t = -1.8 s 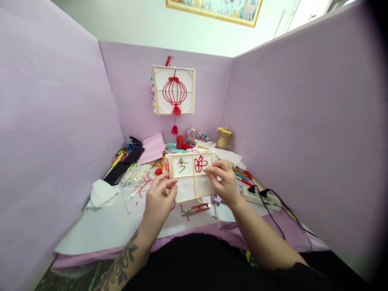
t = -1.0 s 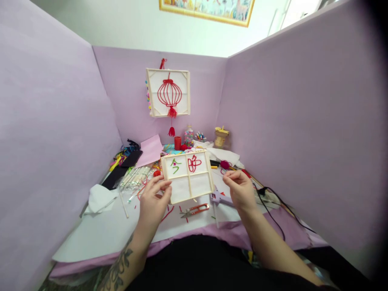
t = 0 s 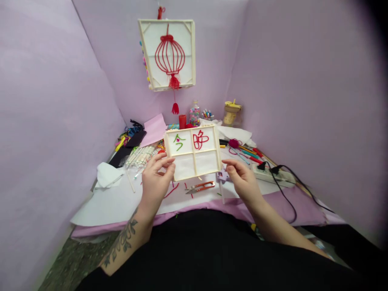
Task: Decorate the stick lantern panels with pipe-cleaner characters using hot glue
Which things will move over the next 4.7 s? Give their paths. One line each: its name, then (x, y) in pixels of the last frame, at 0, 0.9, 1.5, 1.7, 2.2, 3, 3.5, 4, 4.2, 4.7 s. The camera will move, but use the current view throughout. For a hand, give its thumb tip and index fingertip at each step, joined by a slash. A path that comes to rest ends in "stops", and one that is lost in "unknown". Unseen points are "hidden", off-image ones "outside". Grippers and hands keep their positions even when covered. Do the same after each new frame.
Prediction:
orange thread snips: (201, 188) (201, 188) (197, 187) (196, 189) (190, 183) (185, 191) (183, 191) (192, 183) (205, 182) (205, 182)
short red yarn piece: (172, 190) (172, 190) (172, 190) (172, 190) (170, 180) (175, 186) (175, 186) (175, 190) (174, 191) (205, 159)
left hand: (173, 165)/(173, 161) (174, 164)/(175, 162) (166, 195)/(165, 193) (166, 195)/(165, 196) (167, 178)/(168, 182) (175, 184)/(173, 184) (174, 185)/(172, 185) (158, 175)/(158, 175) (163, 166)/(163, 169) (182, 166)/(183, 167)
right hand: (227, 166)/(222, 163) (213, 161)/(212, 160) (210, 184)/(212, 186) (207, 188)/(202, 186) (193, 186)/(190, 187) (184, 185)/(179, 196) (183, 188)/(182, 199) (198, 185)/(195, 182) (183, 191)/(181, 189) (208, 160)/(209, 164)

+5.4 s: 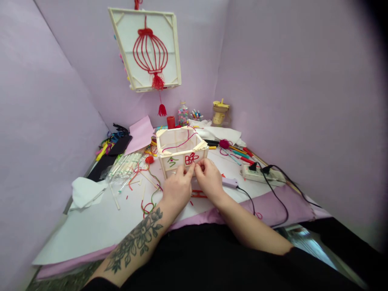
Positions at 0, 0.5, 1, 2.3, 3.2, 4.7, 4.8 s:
left hand: (187, 178)/(194, 164) (186, 178)/(194, 162) (187, 177)/(194, 161) (186, 179)/(191, 169) (194, 179)/(197, 178) (188, 177)/(190, 175) (188, 177)/(190, 176)
right hand: (197, 164)/(197, 168) (197, 164)/(197, 168) (197, 165)/(197, 168) (200, 165)/(197, 165) (201, 177)/(204, 178) (201, 171)/(199, 165) (202, 170)/(200, 165)

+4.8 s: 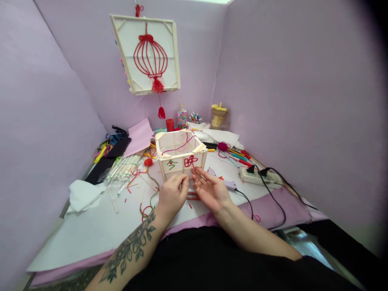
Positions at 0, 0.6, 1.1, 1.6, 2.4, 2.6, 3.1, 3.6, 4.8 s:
left hand: (187, 180)/(189, 178) (187, 181)/(191, 171) stops

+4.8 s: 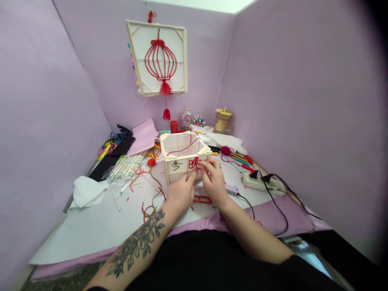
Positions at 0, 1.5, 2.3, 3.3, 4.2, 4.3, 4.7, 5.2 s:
orange thread snips: (201, 199) (201, 199) (201, 199) (212, 189) stops
left hand: (191, 184)/(195, 170) (192, 184)/(196, 168) (191, 182)/(192, 182) (195, 184)/(197, 179) stops
right hand: (202, 167)/(196, 163) (202, 159)/(195, 150) (209, 186)/(208, 188) (209, 180)/(201, 184) (205, 176)/(203, 182) stops

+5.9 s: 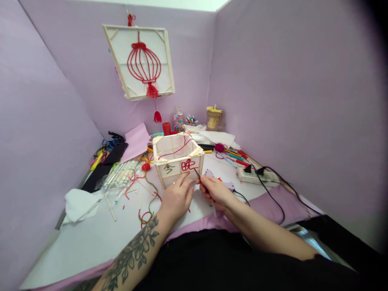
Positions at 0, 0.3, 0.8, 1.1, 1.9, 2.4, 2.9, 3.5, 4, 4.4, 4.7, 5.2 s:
orange thread snips: (202, 182) (200, 179) (200, 178) (199, 178) (199, 178) (199, 177) (199, 178) (199, 178) (199, 178) (202, 184) (202, 189) (198, 204)
left hand: (192, 188)/(194, 181) (194, 189)/(196, 181) (193, 189)/(195, 181) (192, 189)/(195, 181) (192, 188)/(195, 181) (192, 189)/(194, 180) (192, 188)/(194, 181) (192, 188)/(194, 181) (192, 189)/(194, 181) (192, 188)/(194, 182) (192, 188)/(191, 189) (194, 188)/(192, 189)
right hand: (197, 174)/(197, 183) (197, 176)/(198, 184) (200, 175)/(198, 183) (199, 175)/(197, 182) (198, 174)/(196, 182) (197, 173)/(196, 182) (198, 175)/(197, 184) (198, 174)/(197, 183) (198, 174)/(197, 183) (201, 180)/(198, 187) (201, 192)/(200, 188) (199, 169)/(197, 169)

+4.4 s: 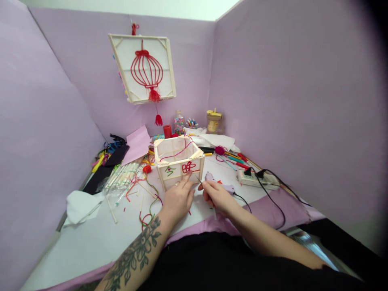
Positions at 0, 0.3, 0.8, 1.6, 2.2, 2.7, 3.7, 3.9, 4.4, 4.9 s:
orange thread snips: (203, 187) (202, 192) (199, 207) stops
lilac hot glue gun: (222, 185) (222, 185) (222, 185) (214, 183) (225, 180) (221, 177) (210, 188) (216, 183) (210, 179) (209, 179)
left hand: (193, 191)/(195, 185) (193, 190)/(192, 192) (195, 191)/(193, 191) (194, 191)/(193, 190) (196, 192)/(195, 192) (192, 190)/(191, 175) (194, 184)/(195, 187) (191, 191)/(195, 187) (190, 189)/(194, 184) (190, 189)/(194, 184)
right hand: (201, 183)/(199, 190) (202, 194)/(200, 191) (199, 172)/(197, 172) (216, 187)/(214, 181) (225, 192)/(222, 187) (212, 186)/(213, 189) (204, 196)/(206, 194) (207, 189)/(209, 189) (203, 187)/(204, 186) (202, 185)/(200, 183)

